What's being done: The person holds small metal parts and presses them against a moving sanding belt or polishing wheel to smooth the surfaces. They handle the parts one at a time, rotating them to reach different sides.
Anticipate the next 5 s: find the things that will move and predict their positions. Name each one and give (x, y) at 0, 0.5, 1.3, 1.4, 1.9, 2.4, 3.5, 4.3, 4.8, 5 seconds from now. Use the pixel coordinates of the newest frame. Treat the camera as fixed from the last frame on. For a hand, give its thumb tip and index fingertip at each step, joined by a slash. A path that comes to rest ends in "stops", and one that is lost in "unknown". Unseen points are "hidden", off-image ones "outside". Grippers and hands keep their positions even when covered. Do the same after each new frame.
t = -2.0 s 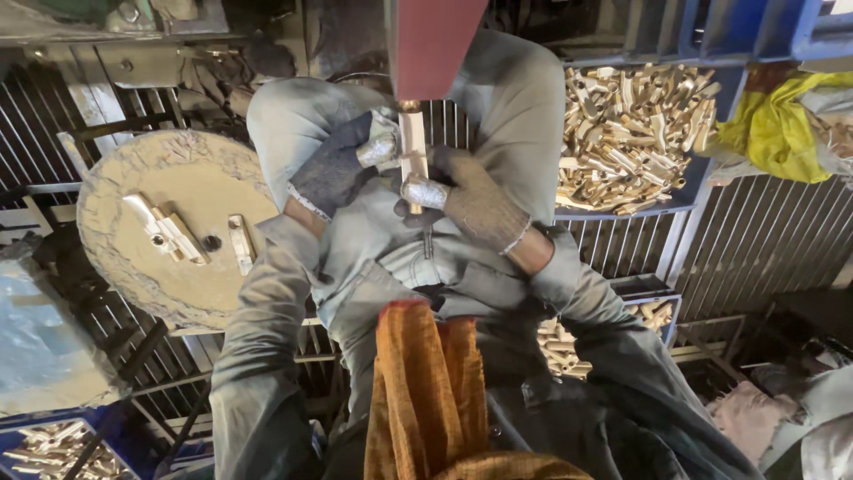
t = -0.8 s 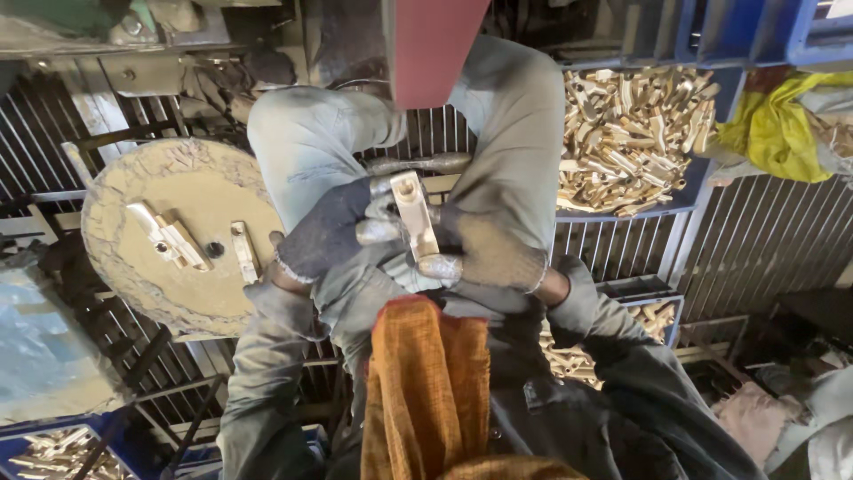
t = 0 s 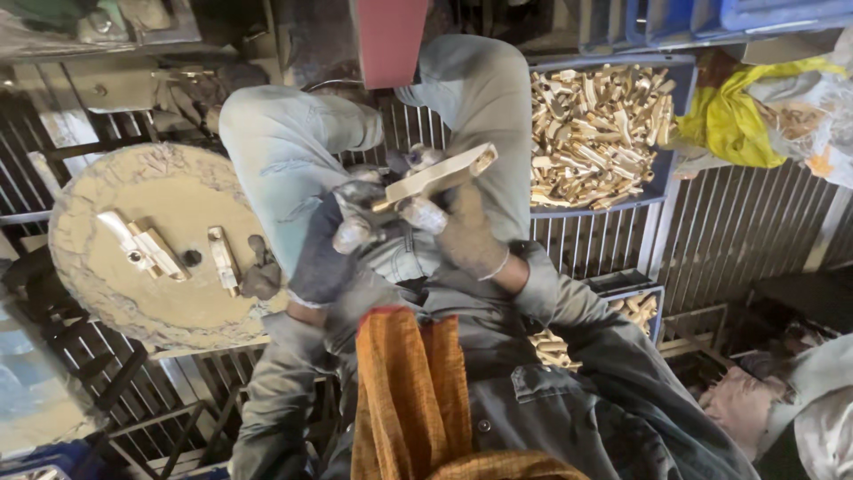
brass handle piece: (437, 176) (404, 204) (416, 168) (414, 152) (404, 111) (410, 111) (405, 108) (396, 121) (420, 188) (423, 202)
left hand: (373, 224)/(377, 193) (336, 194)/(351, 178) (380, 163)/(386, 136) (382, 153)/(391, 130) (385, 120)/(392, 104) (378, 144)/(382, 107) (388, 142)/(377, 107) (366, 129)/(377, 117) (378, 220)/(391, 202) (370, 242)/(391, 222)
right hand: (407, 209)/(419, 160) (436, 226)/(430, 177) (428, 219)/(457, 199) (425, 201)/(450, 175) (406, 144)/(438, 145) (401, 140)/(430, 138) (400, 145)/(425, 135) (407, 159)/(419, 137) (454, 214)/(457, 183) (464, 223)/(462, 188)

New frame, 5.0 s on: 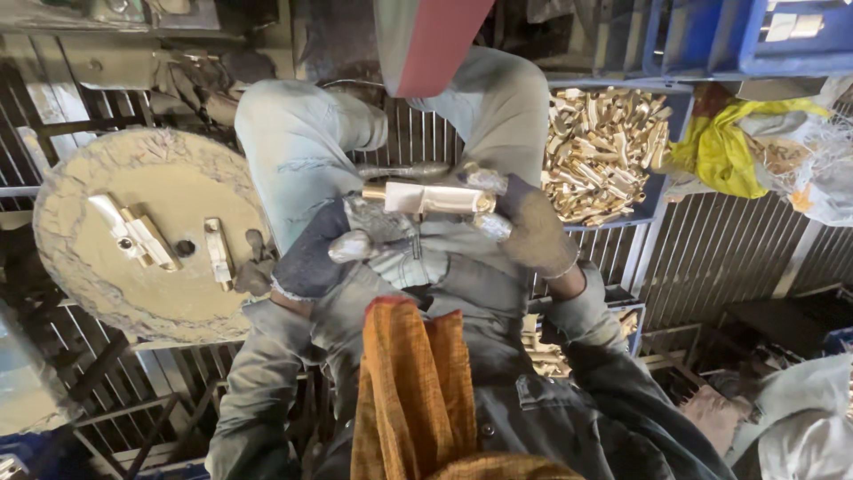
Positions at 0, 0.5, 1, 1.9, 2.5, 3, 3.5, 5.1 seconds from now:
brass handle piece: (432, 199) (428, 216) (444, 201) (450, 187) (420, 233) (424, 191) (406, 150) (418, 172)
left hand: (378, 236)/(398, 217) (368, 219)/(381, 206) (380, 219)/(388, 207) (403, 262)/(392, 211) (414, 263)/(412, 212) (403, 217)/(397, 156) (401, 164)/(386, 138) (416, 184)/(418, 140)
right hand: (471, 222)/(470, 187) (464, 229)/(453, 189) (468, 206)/(469, 167) (436, 234)/(433, 199) (434, 229)/(410, 200) (421, 218)/(421, 188) (415, 188)/(414, 169) (413, 184)/(408, 154)

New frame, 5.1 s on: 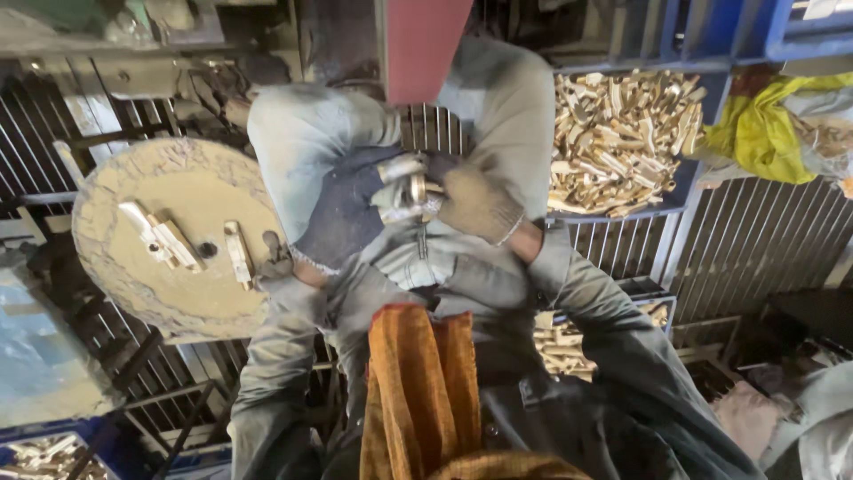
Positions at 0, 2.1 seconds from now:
left hand: (413, 203)/(413, 160) (234, 293)/(220, 297)
right hand: (414, 198)/(409, 168) (715, 127)/(767, 118)

